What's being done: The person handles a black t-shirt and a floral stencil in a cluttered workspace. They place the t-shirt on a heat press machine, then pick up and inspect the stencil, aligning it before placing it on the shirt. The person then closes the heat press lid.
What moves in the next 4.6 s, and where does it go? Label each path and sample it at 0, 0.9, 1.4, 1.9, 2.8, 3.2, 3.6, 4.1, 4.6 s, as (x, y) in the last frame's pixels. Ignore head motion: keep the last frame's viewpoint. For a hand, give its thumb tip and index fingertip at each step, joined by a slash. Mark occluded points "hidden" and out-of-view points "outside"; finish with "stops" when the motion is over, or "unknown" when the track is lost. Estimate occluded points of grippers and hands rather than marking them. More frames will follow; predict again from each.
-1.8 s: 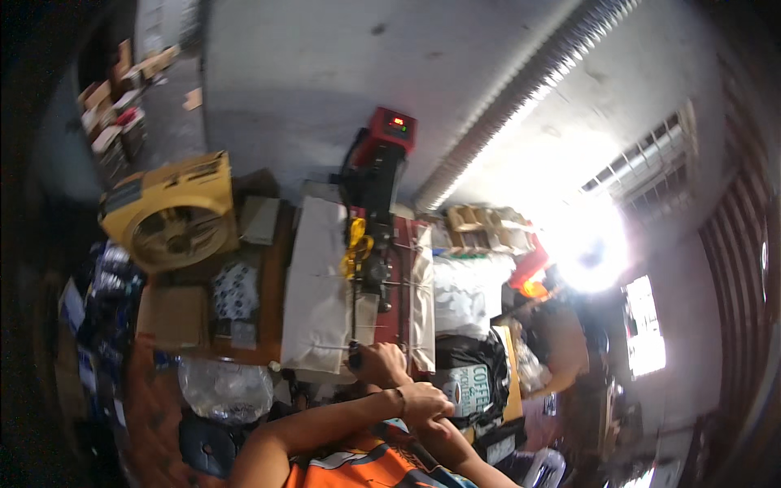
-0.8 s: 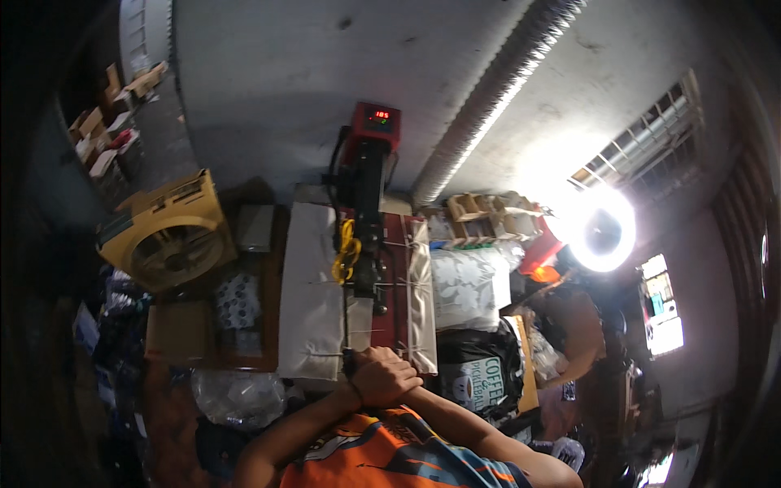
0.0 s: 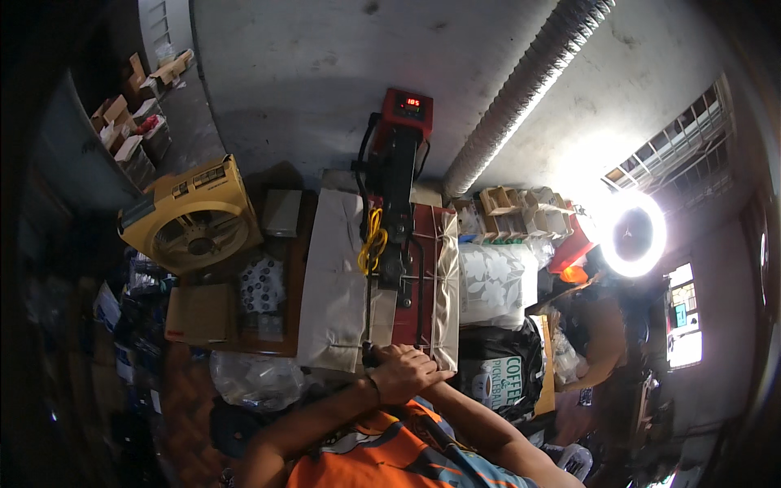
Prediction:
red heat press lid with handle: (381, 282) (374, 284) (375, 286) (363, 288) (429, 260) (405, 244) (396, 210) stops
black Champions t-shirt: hidden hidden hidden hidden (367, 333) (367, 333) (377, 304) (373, 295) (362, 338)
left hand: (433, 382)/(448, 375) (436, 381)/(442, 374) (434, 391)/(435, 385) (457, 377)/(455, 369) (398, 444)/(404, 430) (295, 349)/(294, 343) (295, 364)/(291, 363) (274, 343)/(275, 344) (293, 424)/(287, 422)
right hand: (410, 343)/(421, 342) (412, 345)/(426, 350) (415, 349)/(430, 351) (426, 342)/(440, 343) (388, 413)/(392, 409) (585, 215)/(572, 211) (456, 349)/(449, 351) (475, 349)/(468, 354) (435, 436)/(433, 443)

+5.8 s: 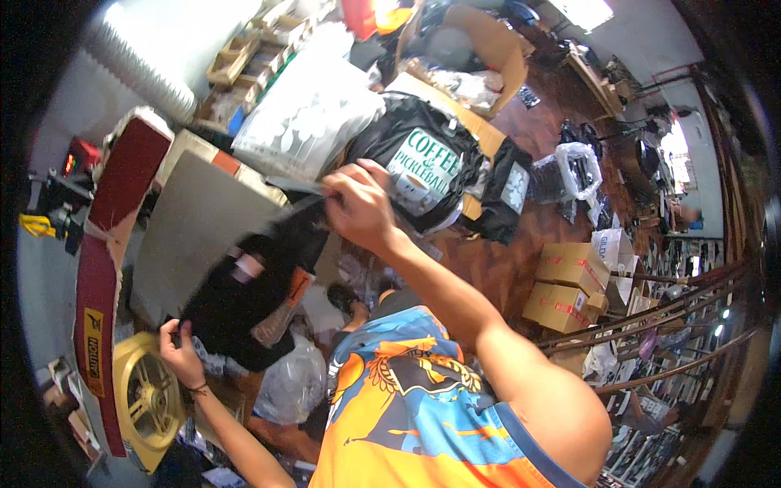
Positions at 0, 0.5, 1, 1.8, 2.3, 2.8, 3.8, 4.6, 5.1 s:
black Champions t-shirt: (262, 287) (418, 252) (410, 211) (406, 180) (404, 182) (413, 167) (417, 161) stops
floral stencil sheet: (303, 120) (303, 120) (303, 120) (303, 120) (303, 120) (303, 120) (303, 120) (323, 75) (253, 259)
left hand: (185, 319)/(179, 322) (345, 226)/(341, 217) (375, 143)/(372, 140) (412, 171)/(414, 166) (393, 122)/(395, 115) (409, 102)/(408, 95) (384, 272)/(382, 273) (345, 302)/(340, 284) (210, 325)/(211, 317)
right hand: (332, 199)/(329, 190) (515, 278)/(519, 272) (491, 218)/(492, 214) (463, 167)/(469, 163) (463, 171)/(466, 167) (477, 156)/(480, 154) (346, 177)/(345, 171) (292, 81)/(289, 89) (319, 291)/(324, 288)

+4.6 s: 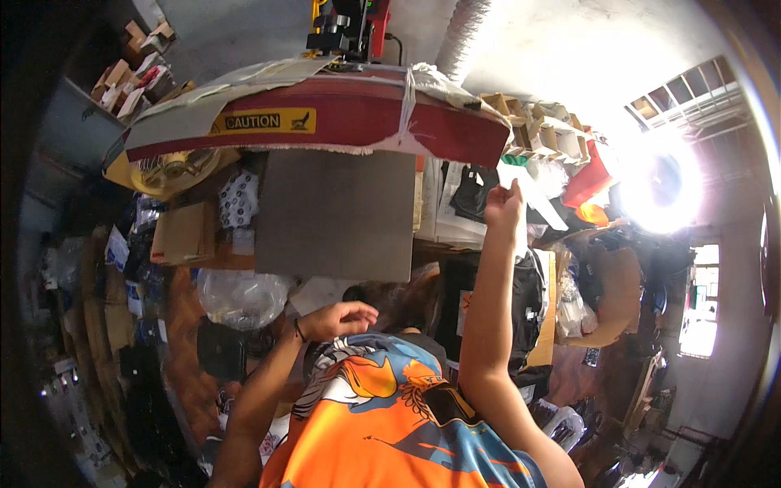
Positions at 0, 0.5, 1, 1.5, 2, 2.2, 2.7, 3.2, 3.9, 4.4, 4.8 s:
floral stencil sheet: (527, 201) (353, 226) (304, 205) (314, 201) (344, 226) (344, 226) (344, 226) (344, 226) (339, 225) (343, 229) (346, 231)
scissors: hidden hidden hidden hidden hidden hidden (485, 356) (503, 370) (438, 363) (425, 333) (412, 329)
left hand: (362, 327)/(372, 314) (279, 210)/(285, 207) (254, 264)/(259, 264) (286, 319)/(288, 324) (339, 326)/(344, 330) (345, 325)/(349, 328) (352, 332)/(352, 332) (346, 296)/(348, 294) (368, 295)/(369, 296) (392, 295)/(394, 293) (402, 293)/(401, 292)
right hand: (514, 182)/(505, 184) (358, 299)/(361, 302) (455, 338)/(454, 338) (487, 361)/(482, 366) (508, 331)/(507, 334) (494, 343)/(494, 345) (485, 356)/(485, 356) (503, 377)/(500, 375) (446, 382)/(442, 369) (421, 346)/(416, 335) (407, 345)/(406, 331)

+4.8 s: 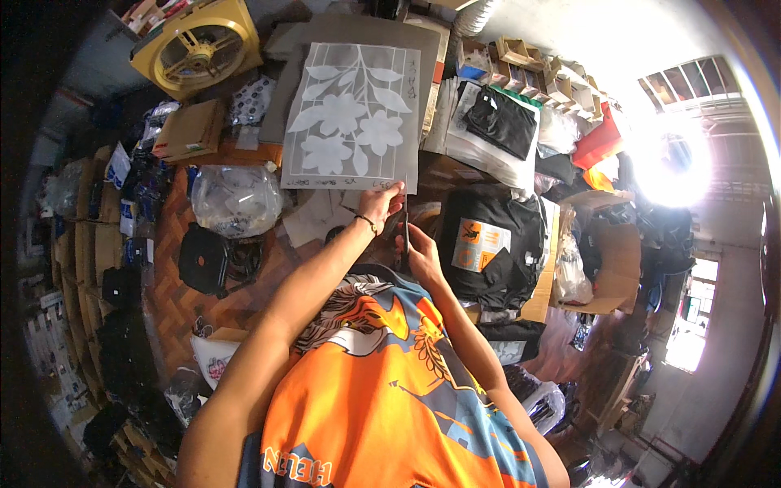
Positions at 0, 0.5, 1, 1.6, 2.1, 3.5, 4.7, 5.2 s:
floral stencil sheet: (354, 117) (356, 118) (355, 119) (358, 120) (369, 128) (368, 136) (360, 138) (388, 110)
scissors: (406, 223) (410, 223) (411, 224) (413, 224) (421, 221) (436, 178) (452, 113) (490, 101)
left hand: (400, 186)/(399, 186) (404, 186)/(404, 186) (407, 190)/(406, 188) (411, 193)/(407, 193) (417, 205)/(412, 209) (424, 217)/(417, 211) (394, 240)/(390, 230) (357, 181)/(350, 178)
right hand: (398, 239)/(399, 227) (402, 236)/(401, 227) (404, 235)/(403, 226) (405, 236)/(405, 227) (411, 220)/(407, 216) (424, 178)/(421, 171) (449, 105)/(448, 106) (486, 97)/(489, 95)

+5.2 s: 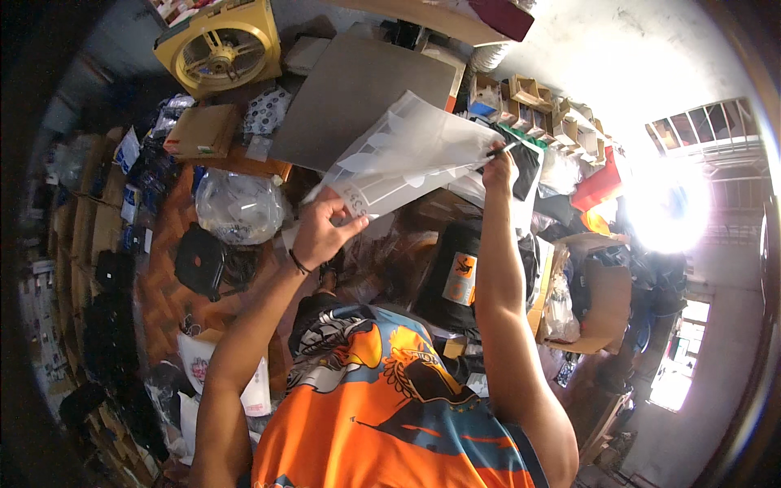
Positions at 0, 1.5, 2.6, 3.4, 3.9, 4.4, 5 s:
floral stencil sheet: (403, 159) (347, 141) (360, 129) (373, 135) (384, 133) (390, 133) (378, 127)
scissors: (502, 149) (431, 242) (447, 233) (440, 214) (437, 267) (417, 239) (397, 245)
left hand: (366, 225)/(360, 220) (307, 181)/(298, 172) (378, 129)/(380, 125) (370, 167)/(374, 177) (359, 156)/(361, 170) (388, 167)/(390, 178) (410, 189)/(406, 191)
right hand: (498, 145)/(501, 143) (412, 253)/(414, 248) (427, 237)/(428, 236) (420, 221)/(425, 219) (420, 269)/(423, 272) (399, 249)/(405, 248) (404, 252)/(401, 243)

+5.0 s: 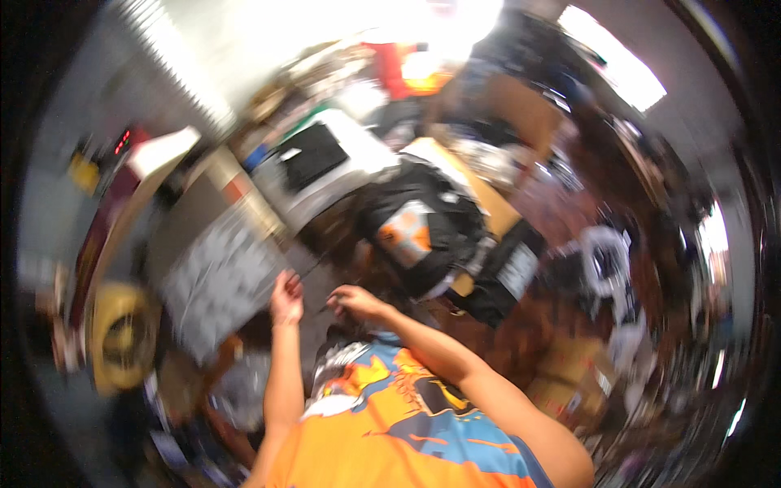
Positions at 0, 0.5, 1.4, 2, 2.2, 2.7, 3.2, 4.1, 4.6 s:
scissors: (327, 305) (323, 302) (313, 301) stops
left hand: (282, 273)/(283, 278) (278, 281)/(287, 284) (292, 278)/(294, 277) (294, 278)/(296, 279) (296, 278)/(298, 280) (296, 278)/(298, 283) stops
right hand: (335, 303)/(327, 300) (322, 314)/(322, 309) (311, 311)/(312, 310) (313, 312)/(313, 310) (315, 313)/(315, 311) (315, 313)/(315, 310) stops

